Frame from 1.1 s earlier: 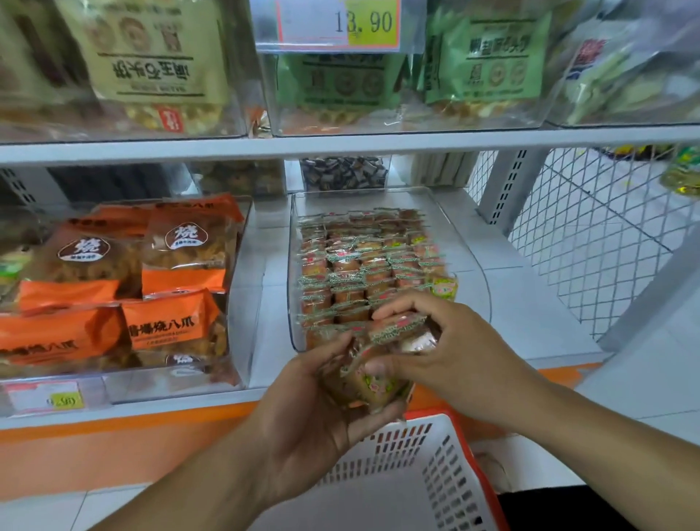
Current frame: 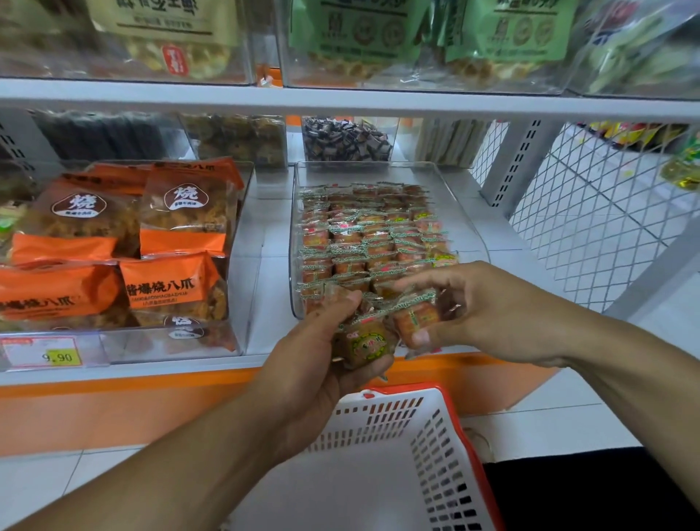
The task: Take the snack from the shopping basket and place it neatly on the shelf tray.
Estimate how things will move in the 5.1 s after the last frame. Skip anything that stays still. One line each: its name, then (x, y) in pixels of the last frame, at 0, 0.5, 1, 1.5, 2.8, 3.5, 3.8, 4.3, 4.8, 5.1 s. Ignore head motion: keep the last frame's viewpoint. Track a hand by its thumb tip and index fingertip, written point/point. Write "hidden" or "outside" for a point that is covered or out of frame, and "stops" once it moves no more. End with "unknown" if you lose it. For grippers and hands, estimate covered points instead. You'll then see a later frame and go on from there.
small clear-wrapped snack with green trim: (416, 317) (458, 264) (444, 280) hidden (446, 290) hidden hidden hidden hidden hidden
small clear-wrapped snack with green trim: (366, 343) (389, 338) (378, 343) (352, 329) (462, 270) (457, 272) (455, 273) stops
small clear-wrapped snack with green trim: hidden hidden hidden hidden (357, 321) (372, 313) (396, 299) (426, 286) (426, 286) hidden
small clear-wrapped snack with green trim: hidden hidden hidden hidden hidden (378, 356) (359, 334) (382, 355) (402, 343) (410, 328)
left hand: (361, 293)/(374, 302) (385, 294)/(387, 296) (375, 298)/(379, 297) (349, 281)/(374, 289) (355, 280)/(353, 277) (404, 323)/(380, 311) (399, 321)/(377, 320) (369, 294)/(372, 308) (444, 399)/(399, 296) (431, 348)/(393, 320)
right hand: (411, 345)/(387, 294) (444, 272)/(450, 248) (460, 266)/(437, 247) (352, 345)/(345, 281) (452, 287)/(446, 257) (384, 295)/(377, 278) (395, 295)/(387, 277) (396, 357)/(365, 335) (410, 346)/(397, 323) (418, 348)/(399, 298)

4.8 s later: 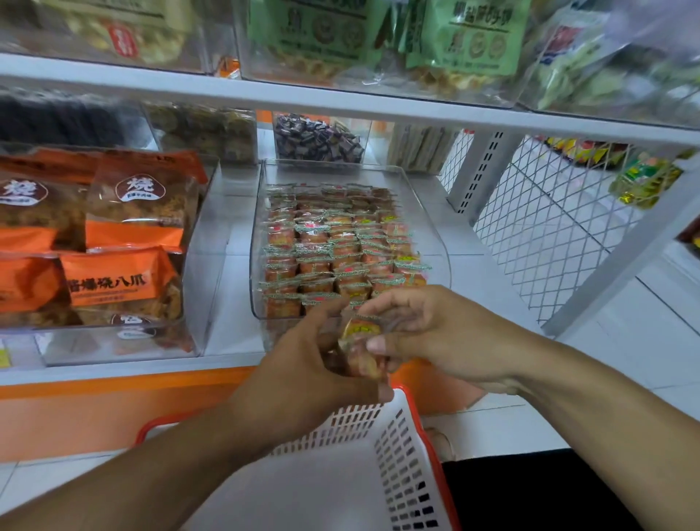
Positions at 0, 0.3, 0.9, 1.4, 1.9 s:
small clear-wrapped snack with green trim: (360, 343) (368, 328) (414, 278) (420, 289) (418, 294)
left hand: (398, 397)/(360, 296) (387, 347)/(353, 320) (375, 371)/(385, 294) (365, 365)/(379, 286) (353, 369)/(380, 297)
right hand: (368, 345)/(355, 322) (375, 348)/(360, 298) (413, 284)/(402, 254) (444, 289)/(424, 272) (442, 290)/(421, 278)

